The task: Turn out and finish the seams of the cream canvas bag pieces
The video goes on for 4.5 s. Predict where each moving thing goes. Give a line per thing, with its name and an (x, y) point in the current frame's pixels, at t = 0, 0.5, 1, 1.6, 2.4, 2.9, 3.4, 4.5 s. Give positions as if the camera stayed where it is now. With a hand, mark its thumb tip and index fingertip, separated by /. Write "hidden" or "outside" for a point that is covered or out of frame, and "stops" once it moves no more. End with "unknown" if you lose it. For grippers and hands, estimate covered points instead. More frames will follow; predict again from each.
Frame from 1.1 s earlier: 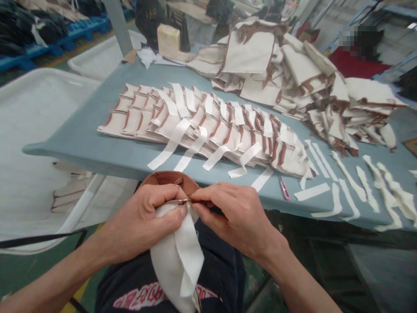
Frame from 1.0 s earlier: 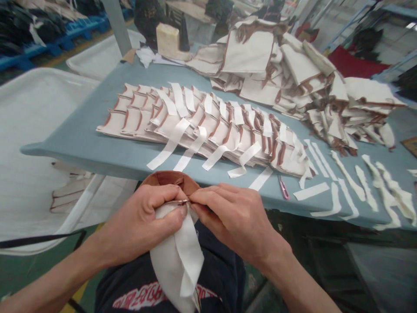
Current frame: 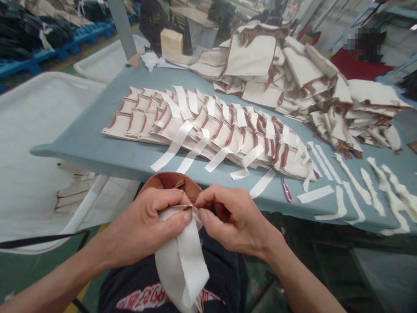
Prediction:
left hand: (188, 211)/(186, 229) (179, 210)/(184, 217) unknown
right hand: (201, 211)/(196, 215) (193, 215)/(197, 223) (192, 219)/(198, 226) (189, 209)/(196, 217) (188, 198)/(202, 214) (190, 215)/(202, 227) (197, 220)/(204, 232) (197, 212)/(204, 229)

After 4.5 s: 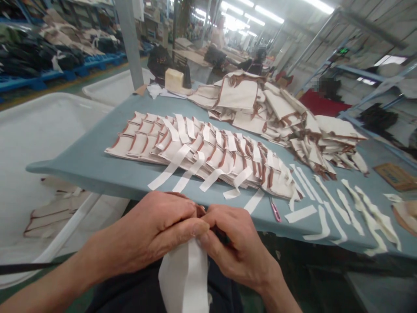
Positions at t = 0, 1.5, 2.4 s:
left hand: (207, 220)/(181, 241) (201, 219)/(168, 235) unknown
right hand: (196, 229)/(202, 245) (195, 223)/(211, 243) (195, 302)/(204, 310)

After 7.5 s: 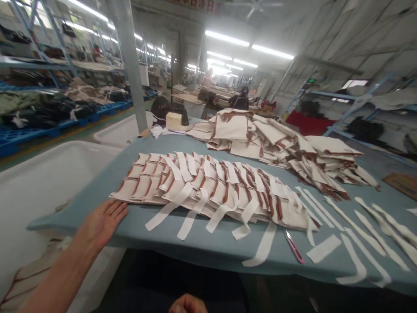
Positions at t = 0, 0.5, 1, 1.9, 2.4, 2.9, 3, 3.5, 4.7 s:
left hand: (116, 191)/(120, 192) (127, 182)/(131, 183) (128, 189)/(131, 184) (73, 191)/(70, 188) unknown

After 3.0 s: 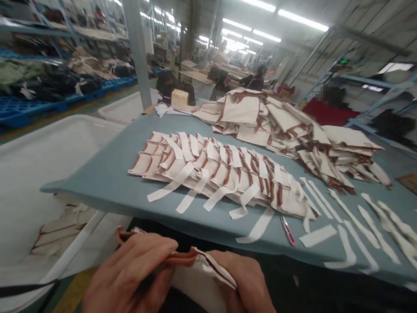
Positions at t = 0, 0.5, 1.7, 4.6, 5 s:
left hand: (167, 262)/(170, 249) (189, 251)/(198, 245) (195, 259)/(187, 278) unknown
right hand: (212, 280)/(193, 263) (219, 267)/(211, 272) (189, 257)/(197, 271) (238, 216)/(234, 220) (214, 272)/(218, 287)

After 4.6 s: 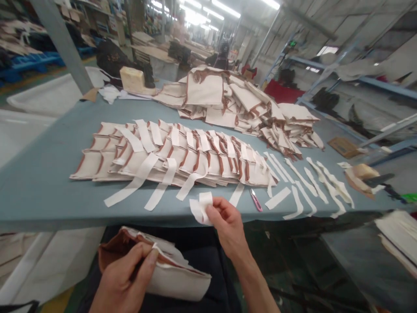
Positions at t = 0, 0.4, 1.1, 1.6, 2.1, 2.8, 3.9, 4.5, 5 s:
right hand: (203, 202)/(202, 206) (181, 265)/(188, 277) (174, 248)/(180, 260) (157, 274)/(172, 287) (162, 274)/(173, 287) (163, 273)/(175, 285) (207, 305)/(208, 305) (162, 278)/(165, 238) (134, 305)/(177, 265)

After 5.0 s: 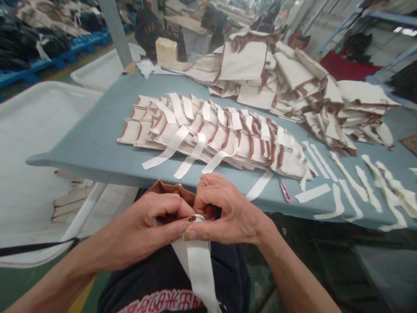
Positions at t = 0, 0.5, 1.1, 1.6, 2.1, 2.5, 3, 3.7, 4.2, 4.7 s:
left hand: (195, 221)/(190, 239) (188, 216)/(187, 236) (184, 217)/(195, 225) (177, 223)/(208, 213) unknown
right hand: (173, 239)/(207, 221) (200, 217)/(206, 230) (198, 219)/(200, 228) (193, 216)/(197, 221) (207, 220)/(206, 223) (210, 223)/(207, 235) (202, 223)/(199, 235) (189, 244)/(187, 258) (202, 248)/(200, 251) (213, 222)/(219, 231)

